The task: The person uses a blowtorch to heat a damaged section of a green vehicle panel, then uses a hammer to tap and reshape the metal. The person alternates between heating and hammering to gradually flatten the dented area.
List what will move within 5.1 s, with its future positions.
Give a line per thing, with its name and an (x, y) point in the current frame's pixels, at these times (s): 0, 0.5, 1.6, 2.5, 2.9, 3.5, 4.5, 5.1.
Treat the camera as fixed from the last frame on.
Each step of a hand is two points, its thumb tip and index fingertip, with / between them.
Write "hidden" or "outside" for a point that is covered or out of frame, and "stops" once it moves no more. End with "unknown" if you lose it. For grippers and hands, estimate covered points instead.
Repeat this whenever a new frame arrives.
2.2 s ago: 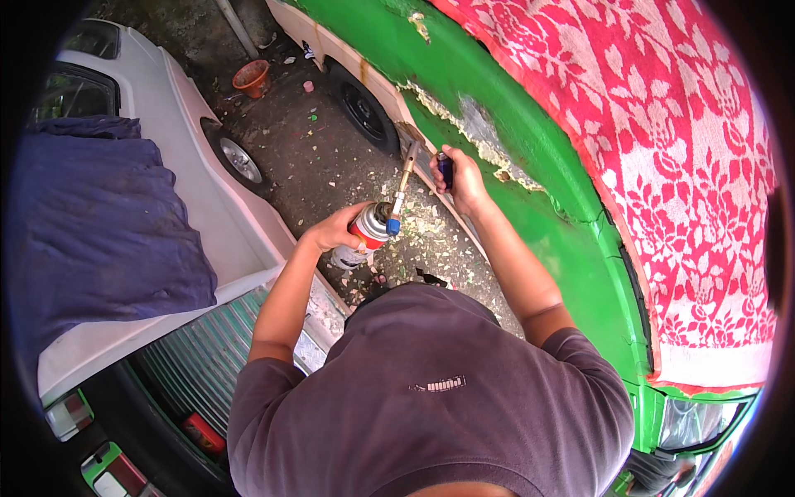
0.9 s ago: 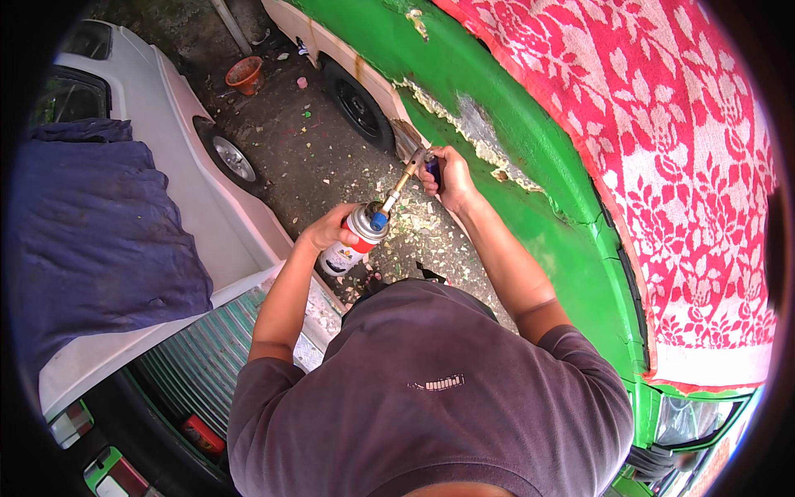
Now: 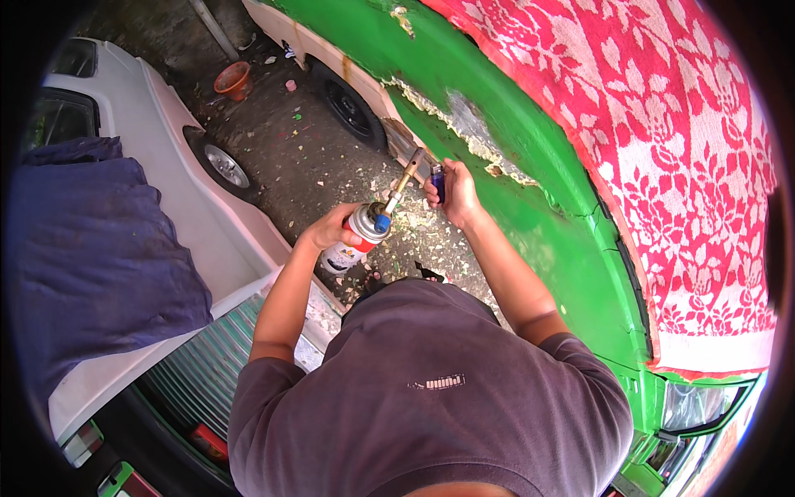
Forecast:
butane canister blowtorch with blue knob: (368, 224) (373, 190) (370, 195) (369, 197) (369, 209) (347, 245) stops
small blue lighter: (439, 183) (426, 197) (420, 204) (425, 195) (433, 186) (390, 166) stops
left hand: (359, 243)/(379, 220) (382, 212)/(363, 178) (381, 214)/(354, 180) (382, 216)/(353, 183) (382, 229)/(364, 192) (354, 267)/(360, 231) (357, 264)/(368, 225) (357, 267)/(367, 228)
right hand: (448, 157)/(436, 172) (406, 192)/(410, 204) (404, 184)/(405, 196) (400, 195)/(407, 201) (430, 162)/(420, 177) (388, 146)/(388, 166) (391, 148)/(384, 167) (395, 144)/(389, 168)

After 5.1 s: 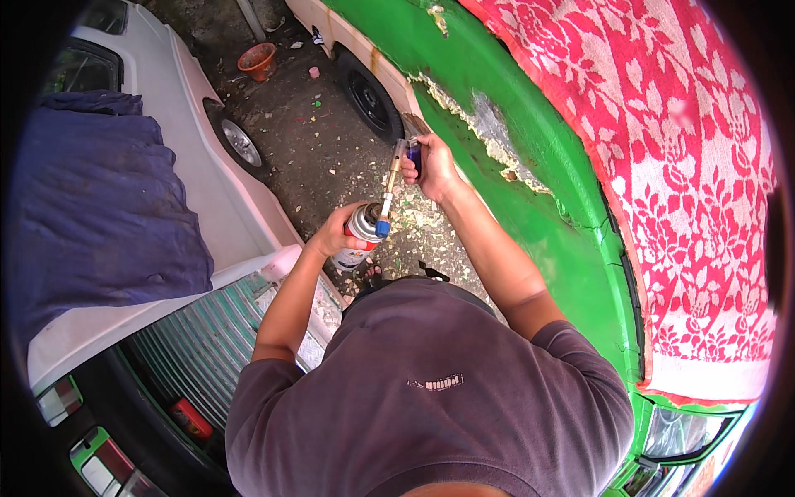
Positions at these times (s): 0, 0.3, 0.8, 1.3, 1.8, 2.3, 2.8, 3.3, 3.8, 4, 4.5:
butane canister blowtorch with blue knob: (365, 224) (365, 199) (372, 193) (372, 192) (377, 209) (372, 214) stops
small blue lighter: (414, 158) (424, 197) (426, 206) (423, 203) (434, 163) (414, 146) (414, 149) (418, 151) (424, 156) (419, 150) (413, 150)
left hand: (366, 247)/(380, 211) (376, 221)/(361, 187) (383, 210)/(364, 180) (384, 211)/(361, 178) (382, 233)/(373, 193) (378, 239)/(375, 198) stops
right hand: (418, 132)/(410, 154) (410, 169)/(409, 186) (407, 186)/(406, 198) (405, 189)/(409, 197) (435, 137)/(428, 155) (416, 124)/(413, 146) (419, 127)/(411, 147) (427, 131)/(417, 150) (425, 133)/(420, 156) (421, 129)/(416, 150) (415, 127)/(406, 149)

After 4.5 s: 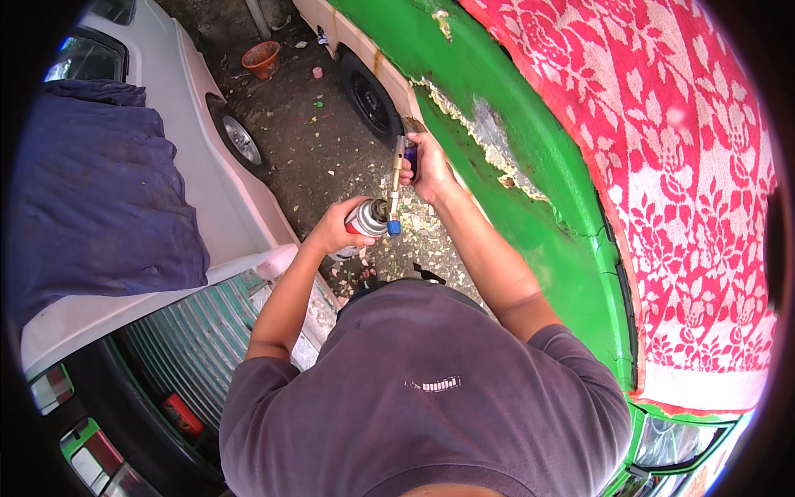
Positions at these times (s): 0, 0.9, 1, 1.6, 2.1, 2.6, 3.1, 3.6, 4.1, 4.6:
butane canister blowtorch with blue knob: (368, 217) (367, 208) (364, 203) (366, 197) (367, 196) (372, 195) stops
small blue lighter: (411, 157) (425, 192) (426, 197) (419, 202) (420, 208) (424, 212) stops
left hand: (374, 244)/(374, 205) (375, 232)/(364, 195) (375, 224)/(359, 189) (378, 218)/(357, 184) (381, 217)/(360, 182) (382, 216)/(364, 181) (386, 213)/(369, 177) unknown
right hand: (414, 134)/(405, 155) (416, 162)/(412, 174) (403, 191)/(407, 194) (397, 197)/(408, 207) (401, 194)/(406, 204) (409, 193)/(407, 204) (414, 189)/(408, 200) stops

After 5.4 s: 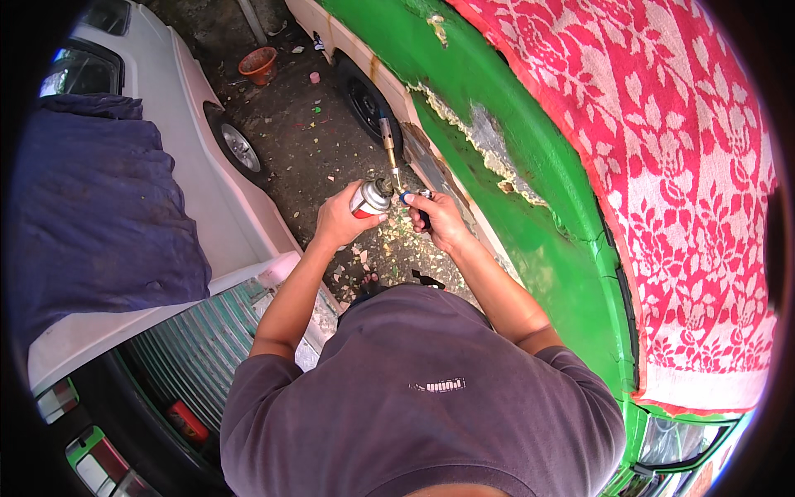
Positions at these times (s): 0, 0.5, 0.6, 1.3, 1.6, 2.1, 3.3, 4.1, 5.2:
butane canister blowtorch with blue knob: (371, 199) (363, 221) (358, 234) (350, 359) (338, 388) (331, 390) (381, 284) (453, 232) (471, 248)
small blue lighter: (425, 214) (424, 214) (421, 216) (324, 324) (306, 352) (296, 346) (301, 353) hidden hidden
left hand: (383, 218)/(363, 183) (377, 238)/(351, 208) (374, 251)/(346, 223) (368, 359)/(338, 358) (349, 384)/(330, 390) (341, 385)/(327, 392) (398, 297)/(368, 277) (447, 248)/(458, 225) (461, 252)/(478, 232)
right hand: (407, 197)/(407, 207) (426, 190)/(417, 197) (423, 197)/(419, 195) (332, 297)/(330, 289) (313, 325)/(314, 318) (303, 323)/(304, 322) (412, 287)/(403, 264) (475, 254)/(478, 244) (481, 263)/(482, 259)

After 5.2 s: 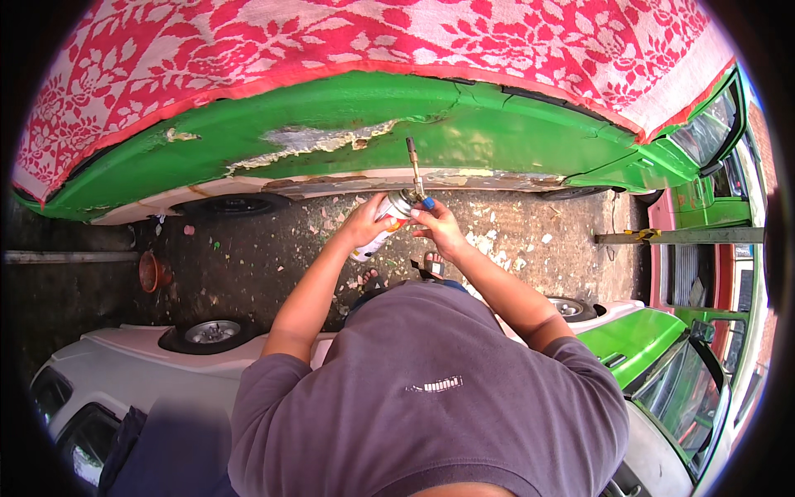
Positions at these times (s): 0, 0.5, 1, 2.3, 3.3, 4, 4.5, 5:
butane canister blowtorch with blue knob: (396, 210) (401, 208) (403, 205) (428, 202) stops
left hand: (393, 222)/(387, 193) (385, 209)/(390, 192) (382, 208)/(397, 188) (316, 190)/(329, 187) (305, 184)/(320, 182) (302, 183)/(317, 181) (294, 184)/(310, 180) unknown
right hand: (413, 213)/(413, 205) (407, 210)/(411, 200) (415, 203)/(419, 195) (426, 202)/(439, 188) (431, 197)/(448, 180) (430, 197)/(446, 181) (426, 197)/(444, 180) (423, 199)/(441, 181)

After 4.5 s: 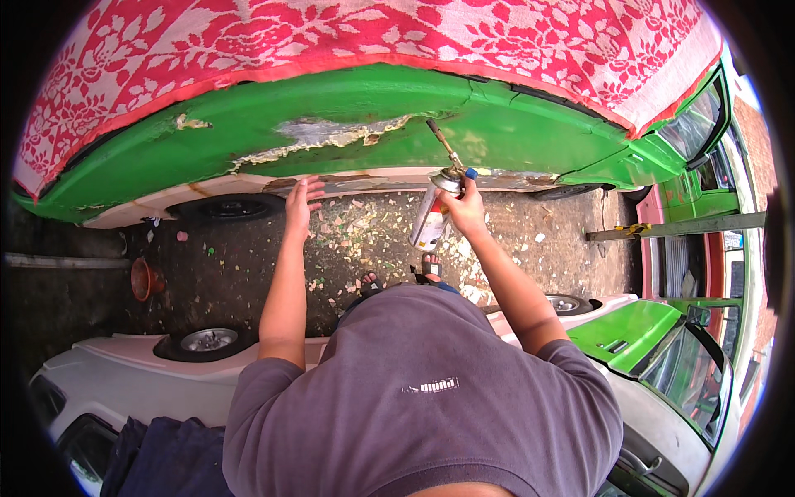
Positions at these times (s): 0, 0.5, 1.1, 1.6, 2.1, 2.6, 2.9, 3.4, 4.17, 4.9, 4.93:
butane canister blowtorch with blue knob: (443, 189) (439, 190) (437, 191) (436, 192) (435, 193) (434, 194) (433, 194) (438, 194) (431, 202) (421, 204) (419, 203)

